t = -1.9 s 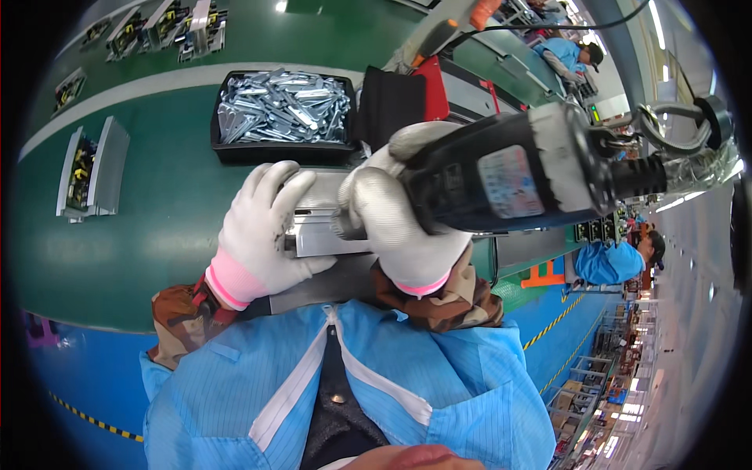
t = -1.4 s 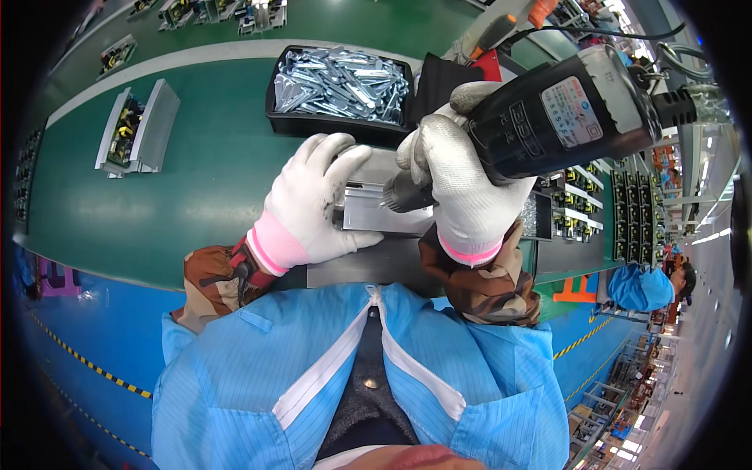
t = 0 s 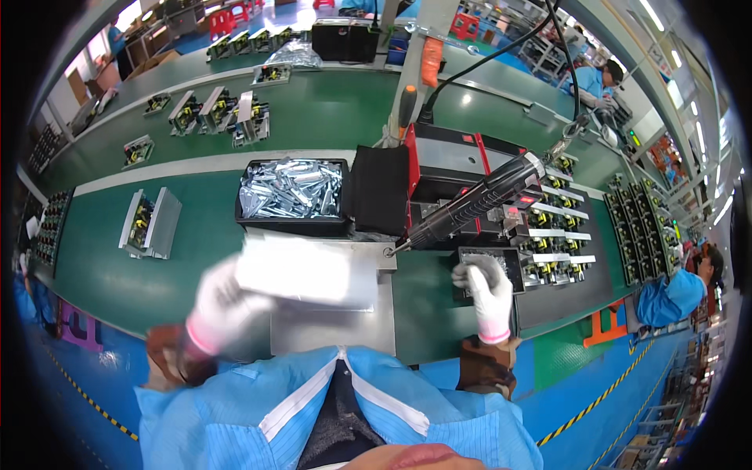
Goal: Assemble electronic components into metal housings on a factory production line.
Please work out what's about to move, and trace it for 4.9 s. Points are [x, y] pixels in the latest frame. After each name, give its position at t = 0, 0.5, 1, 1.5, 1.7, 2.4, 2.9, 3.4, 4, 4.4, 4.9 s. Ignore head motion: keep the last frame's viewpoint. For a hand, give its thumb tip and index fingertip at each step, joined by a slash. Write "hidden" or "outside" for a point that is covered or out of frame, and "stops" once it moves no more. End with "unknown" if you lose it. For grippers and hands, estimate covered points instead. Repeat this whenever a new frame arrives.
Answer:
aluminium housing with circuit board: [309, 270] [369, 100] [423, 117] hidden hidden hidden hidden hidden hidden hidden hidden
aluminium housing with circuit board: [249, 120] [249, 120] [249, 120] [245, 122] [283, 111] [106, 219] [122, 219] stops
aluminium housing with circuit board: [217, 109] [217, 109] [217, 109] [217, 109] [217, 109] [217, 109] [217, 109] [241, 99] [249, 104] [135, 112] [114, 291]
left hand: [271, 294]/[273, 268] [359, 89]/[356, 101] [395, 120]/[390, 123] [252, 119]/[254, 121] [284, 113]/[279, 112] [108, 223]/[92, 214] [126, 214]/[111, 204] [263, 101]/[235, 99] [251, 109]/[241, 94] [143, 122]/[121, 101] [116, 294]/[97, 282]
right hand: [469, 269]/[467, 259] [488, 269]/[492, 262] [489, 275]/[493, 270] [492, 269]/[497, 263] [504, 264]/[508, 262] [498, 252]/[509, 247] [498, 257]/[507, 254] [498, 267]/[513, 260] [499, 261]/[518, 248] [498, 255]/[509, 249] [502, 259]/[512, 254]

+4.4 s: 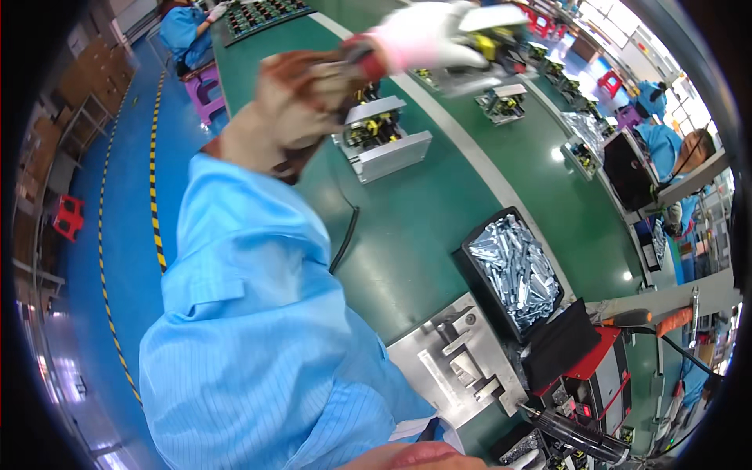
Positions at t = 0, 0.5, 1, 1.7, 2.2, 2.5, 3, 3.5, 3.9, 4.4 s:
aluminium housing with circuit board: [484, 49] [273, 132] [305, 114] [294, 111] stops
aluminium housing with circuit board: [503, 103] [503, 103] [503, 103] [503, 103] [503, 103] [503, 103] [503, 103] [503, 103] [527, 127] [529, 149]
left hand: [473, 62]/[464, 13] [272, 135]/[266, 105] [295, 123]/[290, 85] [493, 178]/[494, 141] [472, 158]/[470, 141] [489, 149]/[483, 129] [525, 145]/[504, 110] [534, 150]/[506, 107] [525, 134]/[508, 108] [517, 150]/[502, 119]
right hand: [540, 448]/[548, 450] [537, 449]/[544, 452] [518, 458]/[522, 459] [526, 452]/[529, 456] [532, 452]/[535, 453] [531, 454]/[533, 452] [530, 460]/[532, 461] [534, 456]/[542, 459] [529, 464]/[539, 464] [532, 458]/[535, 458]

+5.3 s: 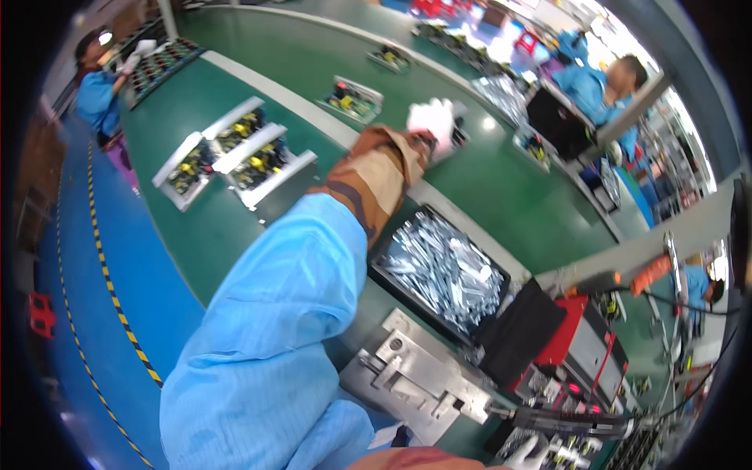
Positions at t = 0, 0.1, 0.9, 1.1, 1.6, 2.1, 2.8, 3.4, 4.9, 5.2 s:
aluminium housing with circuit board: [450, 129] [440, 129] [182, 210] [195, 236] [208, 201] [204, 203] stops
aluminium housing with green circuit board: [351, 101] [351, 101] [351, 101] [351, 101] [351, 101] [351, 101] [372, 113] [346, 186] [256, 252] [256, 252]
left hand: [453, 137]/[441, 109] [463, 138]/[446, 106] [190, 209]/[185, 148] [200, 239]/[195, 185] [208, 211]/[202, 150] [307, 167]/[323, 128] [358, 102]/[378, 94] [313, 133]/[361, 129] [458, 295]/[469, 291] [458, 291]/[466, 286]

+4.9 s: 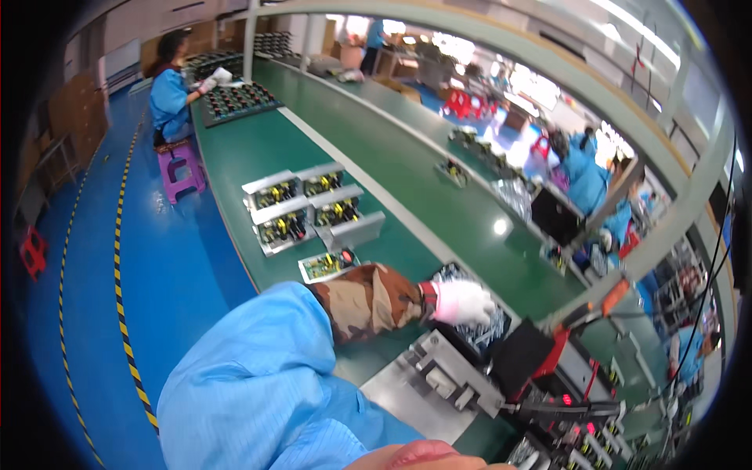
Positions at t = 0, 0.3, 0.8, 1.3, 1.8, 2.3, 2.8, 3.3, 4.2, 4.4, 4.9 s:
small flat metal clamp bar: hidden hidden hidden hidden [467, 269] [442, 384] [443, 388] [442, 385] stops
left hand: [474, 324]/[482, 322] [474, 320]/[480, 317] [472, 326]/[480, 322] [483, 291]/[492, 284] [465, 268]/[471, 264] [413, 386]/[430, 388] [419, 388]/[436, 387] [411, 385]/[430, 379] [316, 240]/[323, 205] [323, 299]/[315, 246] [325, 292]/[321, 250]
right hand: [529, 463]/[536, 463] [538, 454]/[545, 452] [537, 459]/[540, 457] [536, 456]/[541, 455] [537, 458]/[542, 456] [527, 455]/[531, 454] [546, 460]/[550, 458] [458, 406]/[465, 403] [464, 411]/[472, 408] [464, 414]/[470, 412] [483, 415]/[464, 413]

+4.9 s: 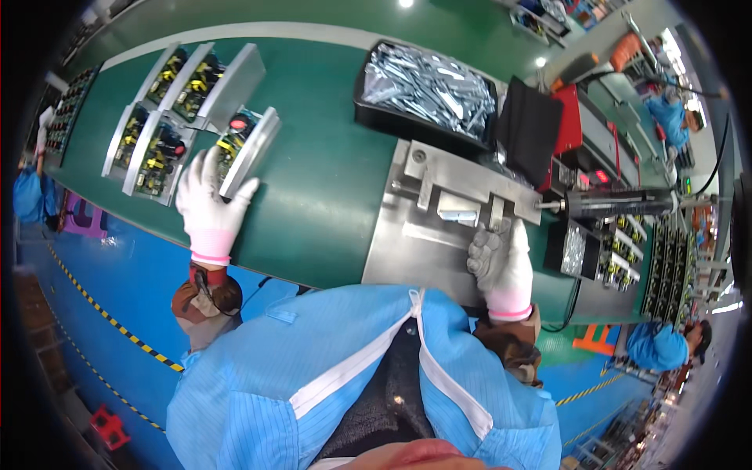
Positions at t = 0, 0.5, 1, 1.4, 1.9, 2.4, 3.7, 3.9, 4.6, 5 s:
aluminium housing with green circuit board: [244, 149] [238, 152] [319, 219] [460, 266] [448, 265] [448, 271] [428, 266] [428, 267] [431, 222] [445, 217]
left hand: [251, 185]/[211, 148] [235, 180]/[207, 152] [266, 262]/[280, 229] [427, 307]/[434, 263] [395, 275]/[409, 257] [396, 278]/[407, 261] [386, 247]/[402, 235] [386, 248]/[402, 238] [383, 230]/[362, 161] [453, 251]/[482, 177]
right hand: [516, 221]/[494, 227] [501, 216]/[473, 233] [470, 298]/[487, 262] [474, 299]/[496, 270] [469, 296]/[492, 266] [470, 299]/[485, 280] [464, 281]/[482, 259] [465, 278]/[485, 255] [469, 254]/[486, 229] [474, 253]/[490, 225]

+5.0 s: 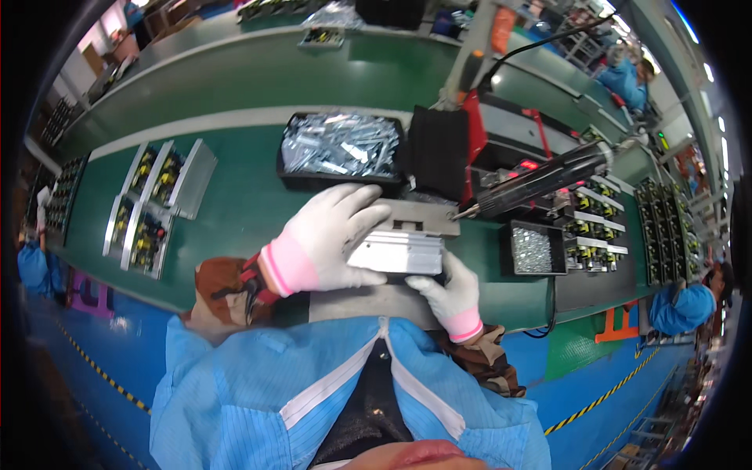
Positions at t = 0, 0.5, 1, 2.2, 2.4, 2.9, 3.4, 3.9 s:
black electric screwdriver: [542, 181] [542, 181] [546, 204] [618, 213] [620, 244] [544, 224] [540, 254] [538, 282]
aluminium housing with green circuit board: [396, 253] [402, 251] [410, 254] [373, 271] [381, 268] [400, 237] stops
left hand: [376, 278]/[384, 206] [377, 275]/[383, 208] [377, 275]/[383, 207] [378, 280]/[375, 203] [378, 279]/[377, 201] [414, 310]/[412, 241] [421, 305]/[415, 280] [420, 289]/[417, 256]
right hand: [408, 277]/[423, 248] [552, 209]/[558, 186] [531, 220]/[541, 151] [622, 189]/[625, 182] [651, 223]/[646, 198] [606, 191]/[585, 149] [607, 237]/[598, 188] [631, 305]/[628, 275]

